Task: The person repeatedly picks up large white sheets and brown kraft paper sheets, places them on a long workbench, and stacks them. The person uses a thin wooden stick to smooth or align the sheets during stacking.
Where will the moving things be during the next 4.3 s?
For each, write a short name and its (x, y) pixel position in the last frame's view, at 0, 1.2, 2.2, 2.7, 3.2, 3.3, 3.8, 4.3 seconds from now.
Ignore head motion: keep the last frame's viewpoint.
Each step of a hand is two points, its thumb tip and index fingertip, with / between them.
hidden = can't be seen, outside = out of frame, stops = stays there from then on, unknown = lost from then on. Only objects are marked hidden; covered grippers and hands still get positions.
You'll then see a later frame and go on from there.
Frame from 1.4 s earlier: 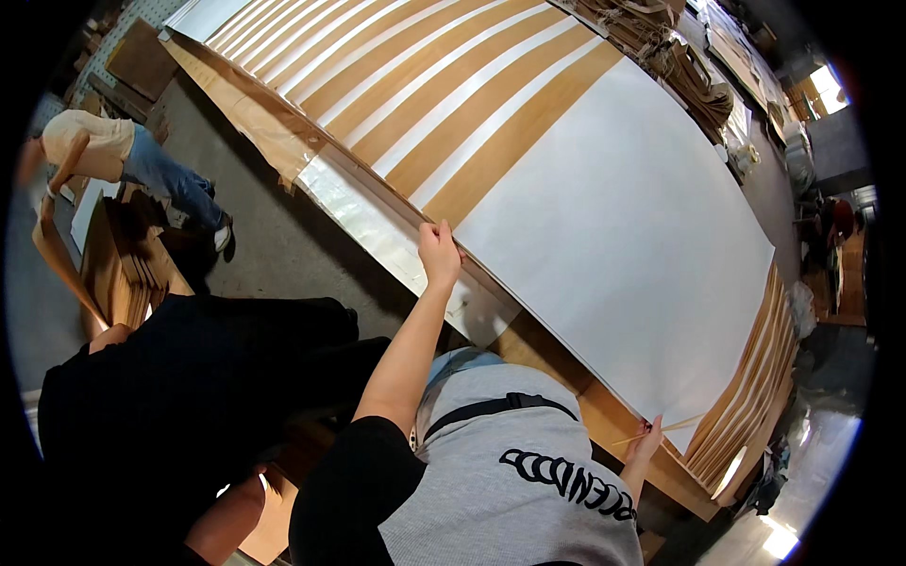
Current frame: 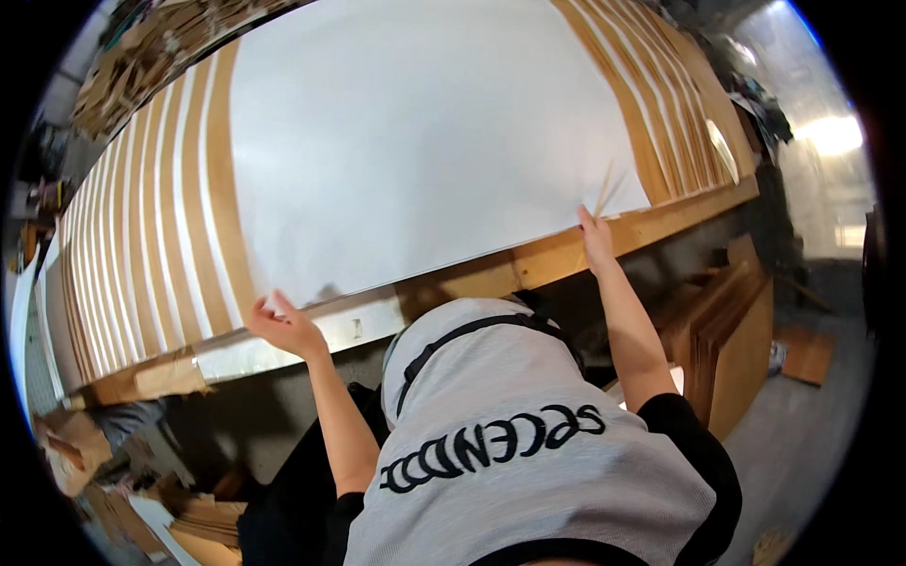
thin wooden stick: (603, 194) (591, 231) (681, 294) (735, 274) (747, 305) (755, 295) (762, 326) (747, 344)
large white sheet: (418, 141) (714, 251) stops
left hand: (283, 297)/(275, 304) (377, 292)/(375, 287) (668, 243)/(670, 243) (740, 233)/(741, 235) (757, 234)/(756, 236) (759, 236)/(758, 238) (766, 267)/(765, 271) (760, 278)/(758, 286)
right hand: (583, 211)/(578, 220) (601, 254)/(597, 254) (686, 312)/(673, 314) (736, 290)/(728, 289) (748, 310)/(743, 311) (754, 302)/(750, 302) (761, 327)/(760, 326) (748, 340)/(745, 341)

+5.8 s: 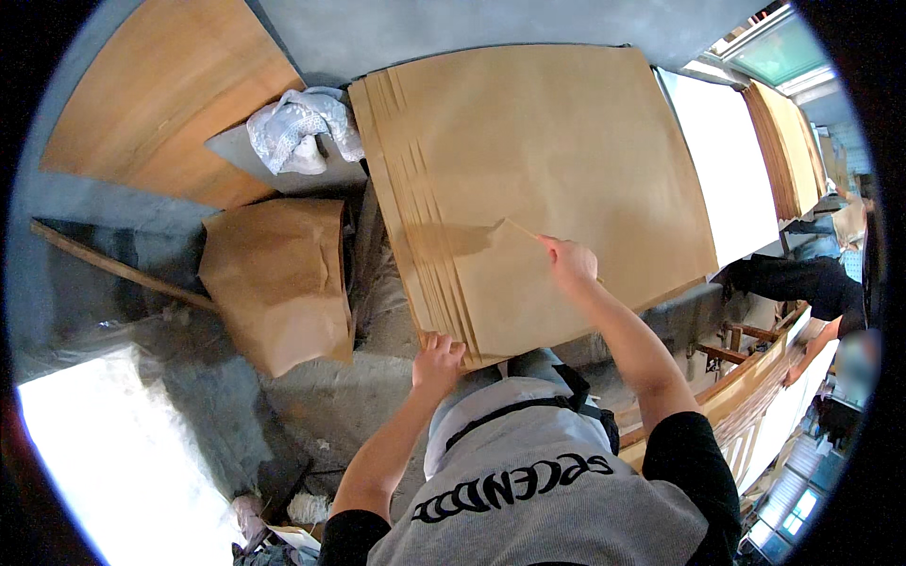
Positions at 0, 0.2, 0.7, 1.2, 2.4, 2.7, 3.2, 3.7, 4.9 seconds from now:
thin wooden stick: (535, 238) (528, 262) (546, 291) (567, 302) (643, 303) (657, 288) (650, 284) (674, 270) (730, 264)
bunch of brown kraft paper sheets: (545, 191) (544, 194) (542, 195) (540, 206) (580, 212) (566, 206) (542, 189) (564, 193) (574, 192)
left hand: (457, 366)/(460, 350) (456, 365)/(460, 351) (452, 332)/(451, 315) (430, 264)/(427, 262) (532, 317)/(538, 321) (509, 334)/(514, 341) (518, 339)/(518, 333) (506, 341)/(516, 350) (505, 350)/(499, 356)
right hand: (552, 255)/(539, 242) (557, 276)/(542, 263) (570, 308)/(557, 291) (587, 321)/(575, 304) (634, 319)/(627, 325) (657, 287)/(660, 301) (650, 294)/(649, 301) (662, 284)/(661, 298) (732, 256)/(729, 258)

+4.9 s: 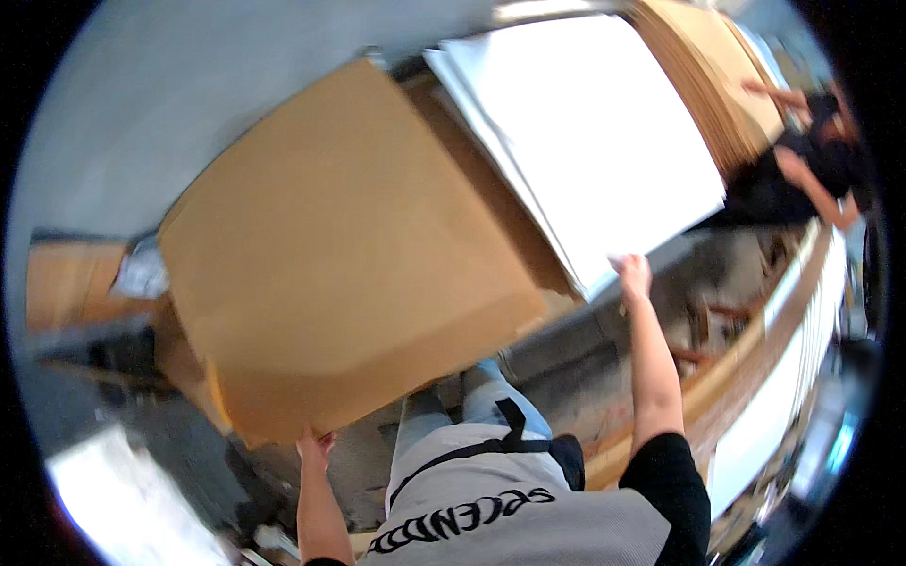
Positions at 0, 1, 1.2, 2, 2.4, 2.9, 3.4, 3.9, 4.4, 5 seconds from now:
thin wooden stick: (620, 265) (274, 422) (290, 421) (524, 304) (540, 283) (555, 295) (544, 327) (525, 333) (527, 342) (517, 332)
bunch of brown kraft paper sheets: (347, 255) (261, 378) (250, 376) (380, 394) (361, 415) (252, 388) (240, 385) (219, 375) (211, 360) (210, 362)
large white sheet: (587, 141) (270, 297) (274, 302) (310, 283) (314, 299) (327, 311) (327, 310) (336, 304) (330, 300) (346, 284)
left hand: (303, 423)/(313, 425) (344, 418)/(355, 410) (339, 416)/(355, 413) (301, 421)/(306, 423) (304, 429)/(311, 435) (311, 437)/(320, 441) (312, 440)/(317, 445) (305, 444)/(311, 447) (305, 448)/(313, 453) (315, 434)/(328, 432)
right hand: (621, 254)/(619, 255) (291, 430)/(296, 422) (302, 429)/(311, 422) (522, 291)/(516, 299) (526, 283)/(528, 290) (540, 300)/(541, 304) (536, 317)/(534, 321) (508, 331)/(508, 342) (511, 340)/(512, 348) (497, 333)/(499, 348)

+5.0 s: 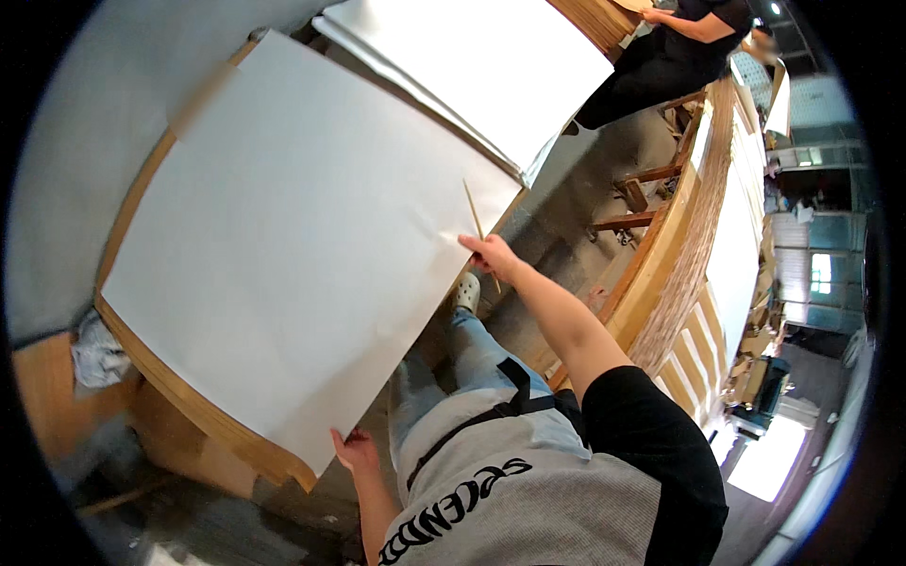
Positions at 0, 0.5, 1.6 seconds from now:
thin wooden stick: (480, 231) (647, 175) hidden
bunch of brown kraft paper sheets: (191, 403) (595, 255) (822, 211)
large white sheet: (297, 248) (605, 148) hidden
left hand: (329, 435)/(341, 428) (310, 12)/(278, 40) unknown
right hand: (463, 239)/(470, 255) (635, 184)/(622, 201) unknown

